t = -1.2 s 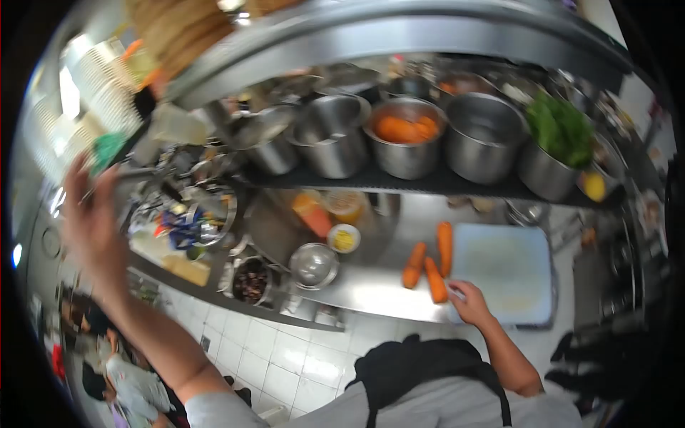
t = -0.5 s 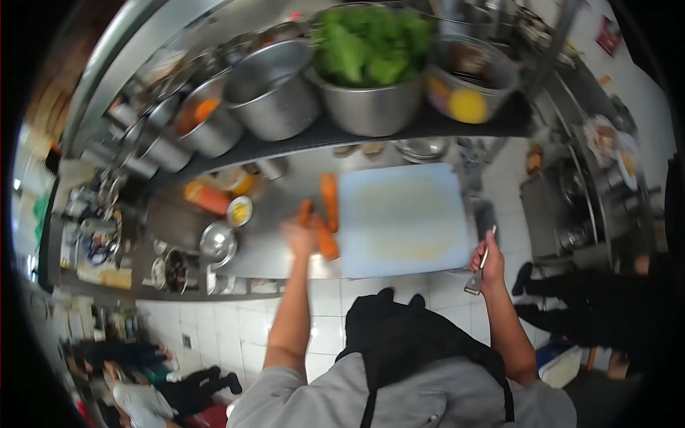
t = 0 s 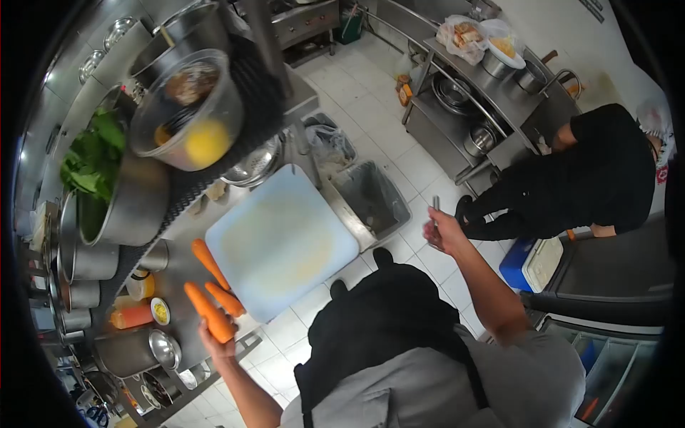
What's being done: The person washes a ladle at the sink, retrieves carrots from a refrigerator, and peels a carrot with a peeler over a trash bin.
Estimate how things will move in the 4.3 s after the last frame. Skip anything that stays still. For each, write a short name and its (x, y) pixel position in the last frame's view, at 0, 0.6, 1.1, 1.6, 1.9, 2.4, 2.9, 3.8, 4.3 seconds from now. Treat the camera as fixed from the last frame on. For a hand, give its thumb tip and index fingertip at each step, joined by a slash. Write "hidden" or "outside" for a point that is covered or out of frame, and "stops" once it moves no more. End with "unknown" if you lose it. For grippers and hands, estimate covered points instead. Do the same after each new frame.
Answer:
metal vegetable peeler: (437, 219) (416, 163) (420, 124) (410, 139) (406, 146) (391, 149) (375, 122) (382, 143) (384, 143)
thick orange carrot: (210, 312) (376, 180) (384, 154) (386, 158) (386, 158) (382, 167) (383, 182) (382, 175) (360, 190)
left hand: (202, 317)/(216, 307) (368, 173)/(384, 176) (373, 151)/(389, 151) (374, 161)/(386, 153) (375, 162)/(385, 155) (371, 170)/(381, 165) (373, 181)/(382, 177) (374, 173)/(381, 167) (352, 192)/(365, 184)
right hand: (431, 208)/(431, 218) (418, 170)/(420, 163) (410, 123)/(414, 128) (402, 141)/(397, 132) (398, 146)/(394, 138) (385, 144)/(386, 144) (368, 120)/(370, 124) (377, 145)/(378, 136) (377, 144)/(378, 137)

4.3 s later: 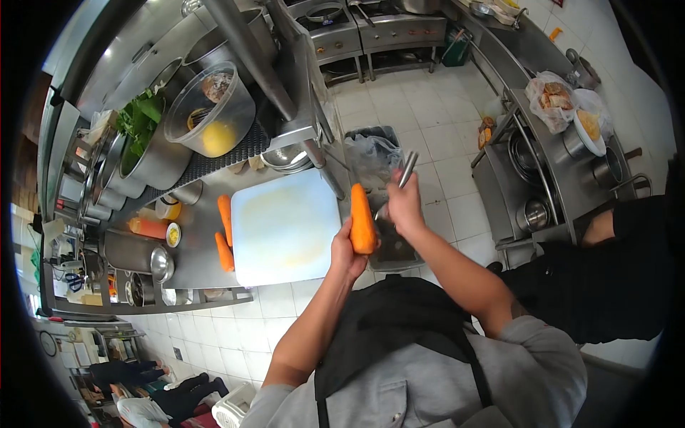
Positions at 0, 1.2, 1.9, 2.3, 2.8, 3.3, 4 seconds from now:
metal vegetable peeler: (399, 185) (395, 198) (413, 153) (400, 182) (399, 191) (416, 148) (399, 176)
thick orange carrot: (362, 219) (376, 202) (362, 228) (367, 209) (381, 199) (376, 231) (381, 202)
left hand: (349, 218)/(367, 216) (362, 204)/(379, 199) (350, 226)/(369, 229) (354, 208)/(370, 205) (369, 202)/(382, 191) (362, 225)/(380, 221) (368, 201)/(383, 201)
right hand: (391, 185)/(397, 177) (389, 185)/(392, 189) (405, 141)/(408, 148) (389, 174)/(393, 176) (396, 178)/(394, 184) (412, 136)/(412, 140) (396, 165)/(396, 165)

